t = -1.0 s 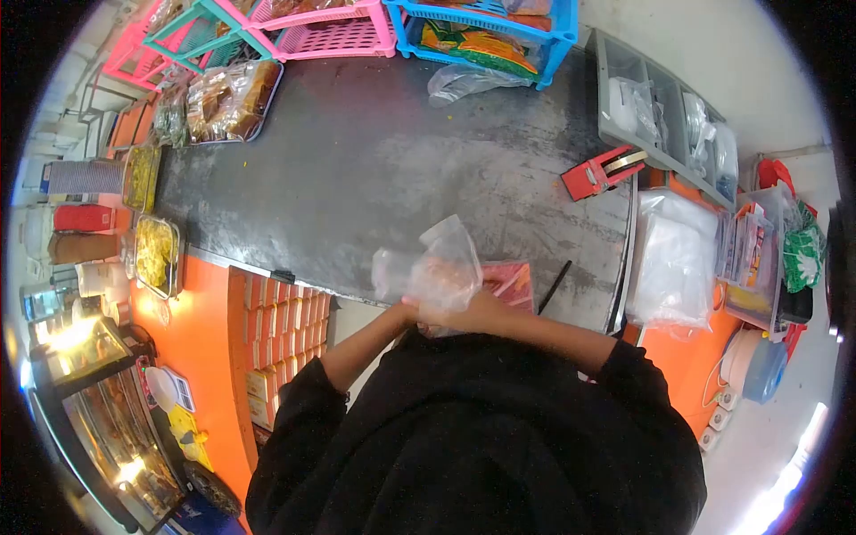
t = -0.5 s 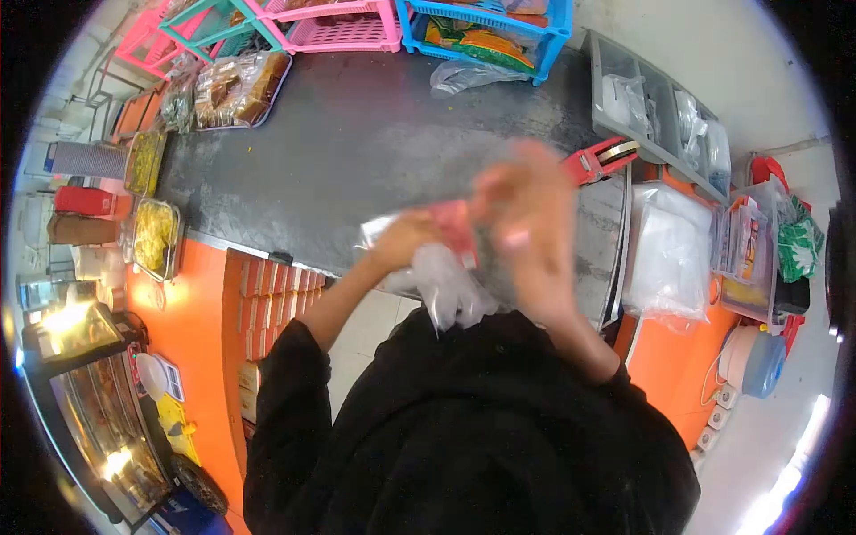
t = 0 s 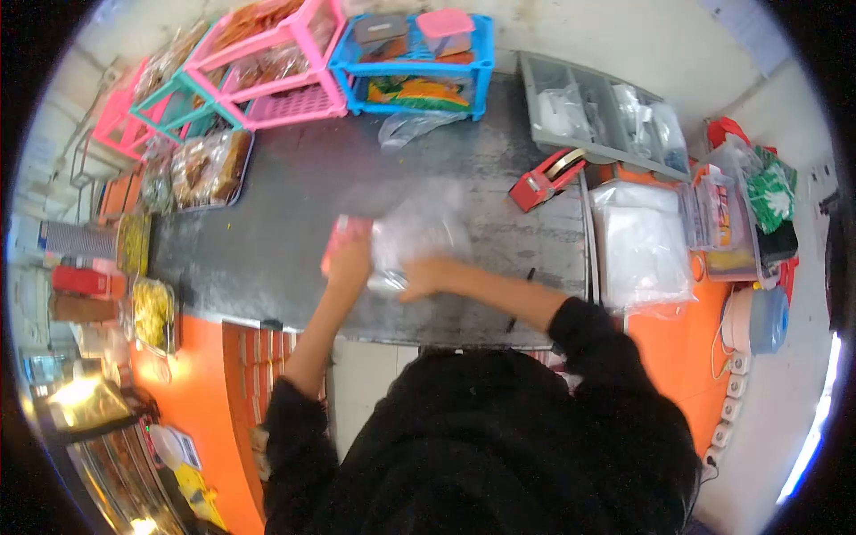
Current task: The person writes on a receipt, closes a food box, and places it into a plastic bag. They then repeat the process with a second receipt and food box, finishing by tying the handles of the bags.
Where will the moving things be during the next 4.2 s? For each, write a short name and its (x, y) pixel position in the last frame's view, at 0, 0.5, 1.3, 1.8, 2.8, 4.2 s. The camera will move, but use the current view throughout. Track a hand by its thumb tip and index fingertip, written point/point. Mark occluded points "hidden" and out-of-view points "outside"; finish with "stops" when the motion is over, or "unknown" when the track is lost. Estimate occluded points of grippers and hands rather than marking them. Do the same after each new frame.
red food box: (368, 251) (423, 277) (420, 266) (423, 264) (431, 270) (405, 282)
clear plastic bag: (415, 241) (444, 276) (453, 271) (420, 229) (396, 241) (423, 283)
left hand: (374, 252)/(370, 237) (419, 279)/(418, 264) (423, 278)/(422, 259) (415, 252)/(413, 245) (419, 259)/(418, 248) (412, 291)/(410, 271)
right hand: (419, 295)/(383, 262) (555, 115)/(553, 105) (589, 105)/(589, 99) (437, 277)/(440, 277) (428, 264)/(427, 268) (427, 295)/(431, 281)

